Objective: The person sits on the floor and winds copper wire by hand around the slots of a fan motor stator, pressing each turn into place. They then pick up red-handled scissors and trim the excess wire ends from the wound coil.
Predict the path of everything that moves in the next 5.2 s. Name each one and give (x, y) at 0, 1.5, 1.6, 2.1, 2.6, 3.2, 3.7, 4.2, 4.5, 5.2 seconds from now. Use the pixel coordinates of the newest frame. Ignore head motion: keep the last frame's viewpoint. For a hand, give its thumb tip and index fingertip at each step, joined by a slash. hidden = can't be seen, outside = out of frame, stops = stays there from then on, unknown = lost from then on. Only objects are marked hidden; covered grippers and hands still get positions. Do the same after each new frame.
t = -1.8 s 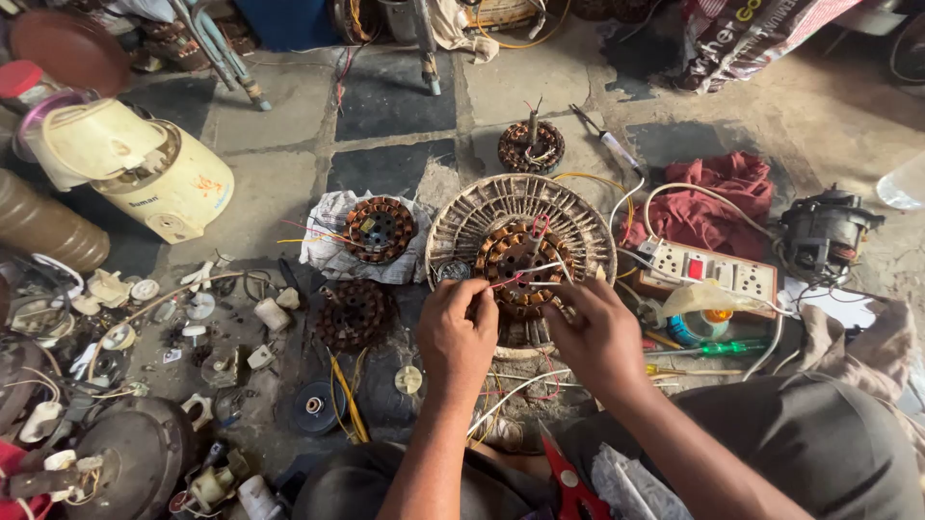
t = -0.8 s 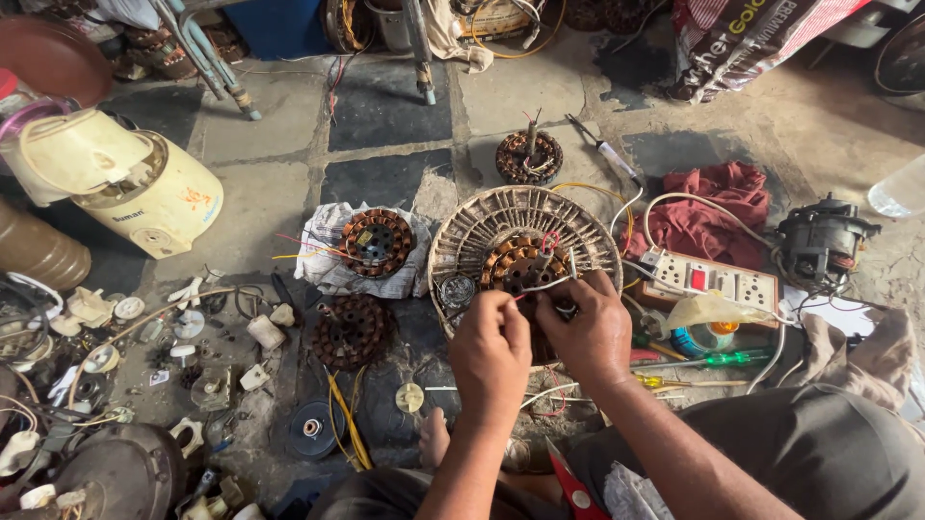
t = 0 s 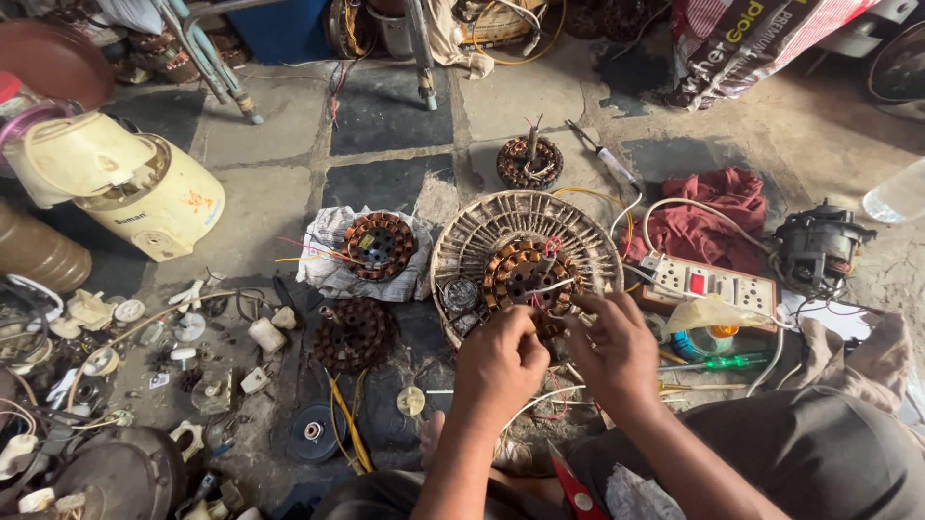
copper-wound fan stator with white and red leads: (529, 282) (482, 294) (500, 283) (564, 244) (552, 258) (533, 271) (527, 280) (501, 293) (506, 311) (536, 315)
short white insulating sleeve: hidden hidden hidden (590, 293) (570, 297) (594, 341) (580, 333) (542, 333) (577, 369) (585, 369)
left hand: (533, 333)/(531, 320) (503, 340)/(502, 343) (519, 332)/(515, 327) (563, 280)/(568, 269) (548, 288)/(546, 283) (527, 310)/(523, 303) (531, 316)/(540, 306) (511, 339)/(513, 340) (518, 356)/(520, 355) (548, 353)/(549, 355)
right hand: (574, 320)/(577, 301) (564, 357)/(559, 334) (581, 343)/(577, 312) (597, 290)/(591, 296) (583, 296)/(574, 299) (596, 345)/(597, 345) (573, 341)/(576, 309) (547, 347)/(543, 357) (585, 382)/(581, 357) (598, 376)/(588, 367)

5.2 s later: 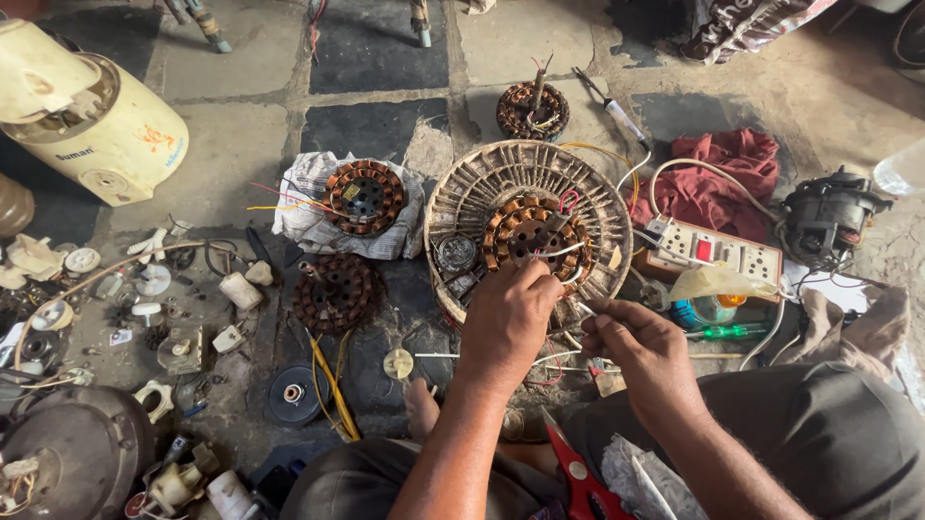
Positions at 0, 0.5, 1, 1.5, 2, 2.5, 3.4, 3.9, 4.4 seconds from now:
copper-wound fan stator with white and red leads: (535, 241) (543, 248) (542, 253) (540, 254) (546, 254) (545, 255) (481, 282) (505, 297) (527, 287)
short white insulating sleeve: (588, 311) (613, 323) (624, 333) (613, 324) (616, 328) (608, 323) (572, 319) (573, 355) (583, 341)
left hand: (548, 288)/(549, 291) (562, 297)/(560, 299) (557, 300)/(555, 301) (560, 305)/(556, 304) (565, 306)/(562, 305) (563, 306)/(561, 306) (489, 316)/(501, 305) (524, 339)/(516, 336) (529, 319)/(532, 325)
right hand: (605, 319)/(592, 308) (609, 326)/(603, 318) (608, 326)/(606, 324) (600, 326)/(595, 320) (601, 324)/(596, 322) (601, 322)/(596, 321) (542, 322)/(547, 306) (552, 361)/(557, 338) (569, 347)/(578, 331)

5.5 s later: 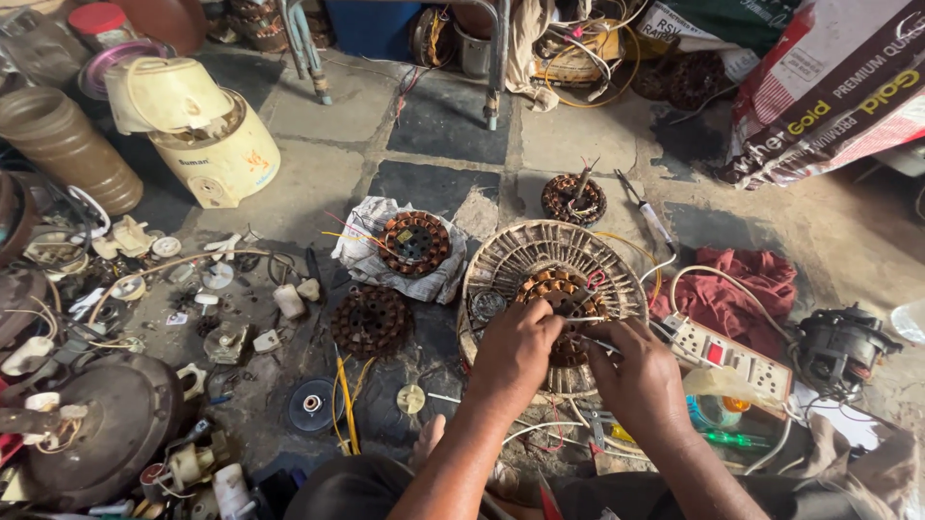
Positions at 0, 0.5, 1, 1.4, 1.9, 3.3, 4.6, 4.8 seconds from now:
copper-wound fan stator with white and red leads: (559, 309) (545, 306) (540, 312) (533, 312) (522, 307) (524, 310) (513, 304) (511, 303)
short white insulating sleeve: (598, 342) (586, 334) (580, 339) (575, 338) (568, 332) (559, 331) (551, 324) (548, 325)
left hand: (550, 328)/(554, 323) (540, 322)/(540, 323) (538, 330)/(537, 326) (526, 328)/(527, 322) (528, 320)/(529, 317) (530, 333)/(528, 334) (516, 323)/(520, 316) (514, 323)/(516, 318)
right hand: (589, 345)/(594, 331) (573, 336)/(580, 323) (570, 347)/(568, 330) (561, 342)/(565, 329) (553, 337)/(558, 321) (549, 335)/(552, 326) (539, 329)/(545, 319) (537, 330)/(540, 316)

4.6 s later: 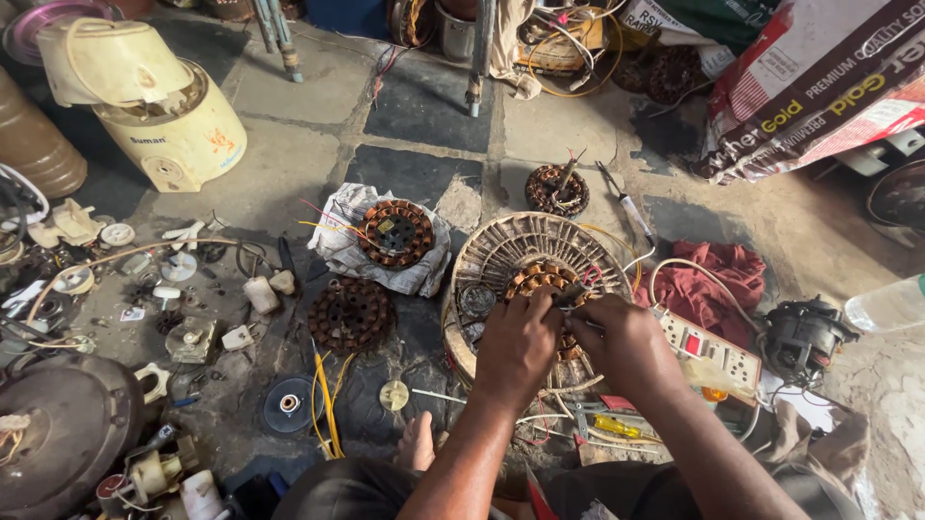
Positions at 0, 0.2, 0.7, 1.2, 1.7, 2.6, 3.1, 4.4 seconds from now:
copper-wound fan stator with white and red leads: (546, 302) (543, 301) (564, 320) (612, 317) (662, 276) (659, 256) (630, 265) (603, 273)
short white insulating sleeve: (588, 324) (587, 325) (607, 345) hidden hidden hidden (660, 292) (633, 303)
left hand: (551, 322)/(552, 315) (547, 322)/(548, 316) (567, 333)/(568, 330) (592, 363)/(610, 352) (659, 322)/(675, 315) (678, 293)/(673, 286) (637, 300)/(639, 299) (613, 305)/(613, 306)
right hand: (575, 329)/(581, 318) (575, 330)/(577, 315) (634, 359)/(637, 347) (641, 388)/(646, 381) (704, 349)/(709, 324) (690, 310)/(691, 304) (667, 313)/(670, 306) (637, 323)/(627, 330)

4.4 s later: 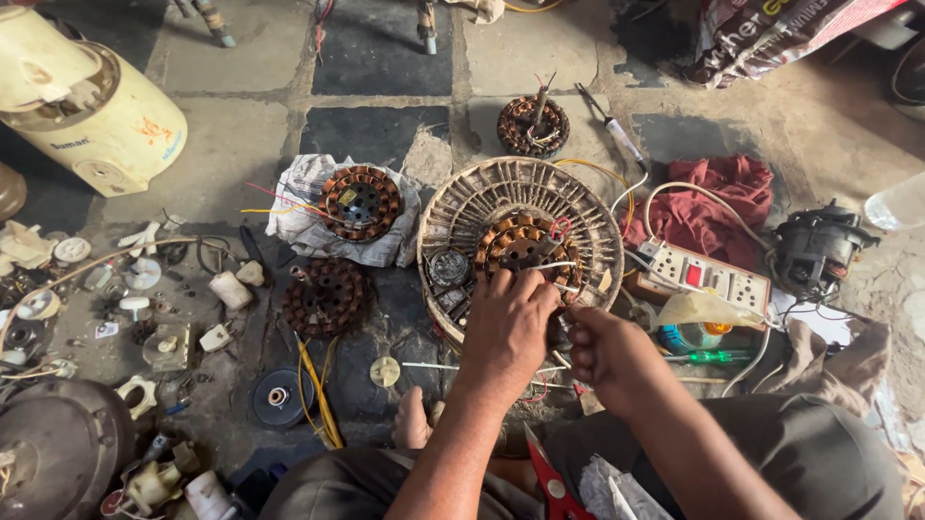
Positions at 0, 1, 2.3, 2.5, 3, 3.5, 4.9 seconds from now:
copper-wound fan stator with white and red leads: (526, 260) (504, 277) stops
short white insulating sleeve: (568, 289) (546, 306) (544, 308) (549, 306) (548, 306) (549, 308) (541, 307)
left hand: (539, 300)/(542, 299) (516, 318)/(524, 304) (512, 319)/(520, 307) (519, 318)/(521, 315) (515, 319)/(521, 308) (519, 320)/(523, 313) (508, 322)/(516, 312)
right hand: (578, 309)/(568, 319) (553, 332)/(559, 319) (552, 334)/(560, 325) (563, 326)/(557, 332) (555, 322)/(556, 331) (563, 324)/(556, 333) (547, 330)/(553, 320)

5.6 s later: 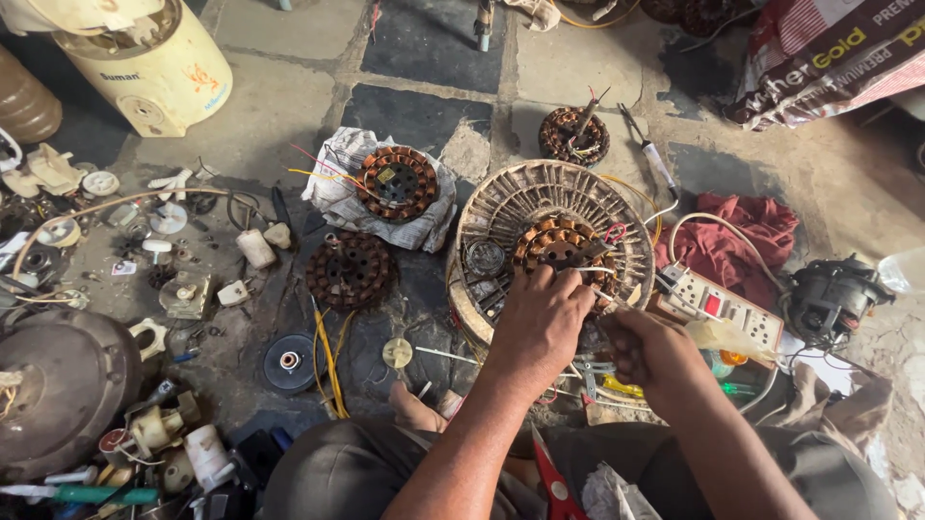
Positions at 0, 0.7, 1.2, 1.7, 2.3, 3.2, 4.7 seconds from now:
red-handled scissors: (559, 490) (559, 490) (559, 490) (657, 504) (636, 431) (665, 417) (660, 277)
copper-wound fan stator with white and red leads: (562, 264) (567, 264) (572, 271) (608, 288) (592, 270) (596, 272) (589, 257)
short white insulating sleeve: (604, 296) (608, 296) (612, 305) (646, 321) (631, 300) (636, 303) (622, 287)
left hand: (570, 303)/(580, 291) (575, 306)/(585, 293) (592, 320)/(590, 312) (645, 349)/(644, 341) (632, 328)/(629, 320) (633, 324)/(623, 315) (547, 270)/(549, 262)
right hand: (621, 318)/(613, 319) (613, 337)/(626, 322) (599, 501)/(590, 492) outside/(643, 508) (631, 448)/(610, 440) (651, 416)/(667, 390) (614, 309)/(624, 299)

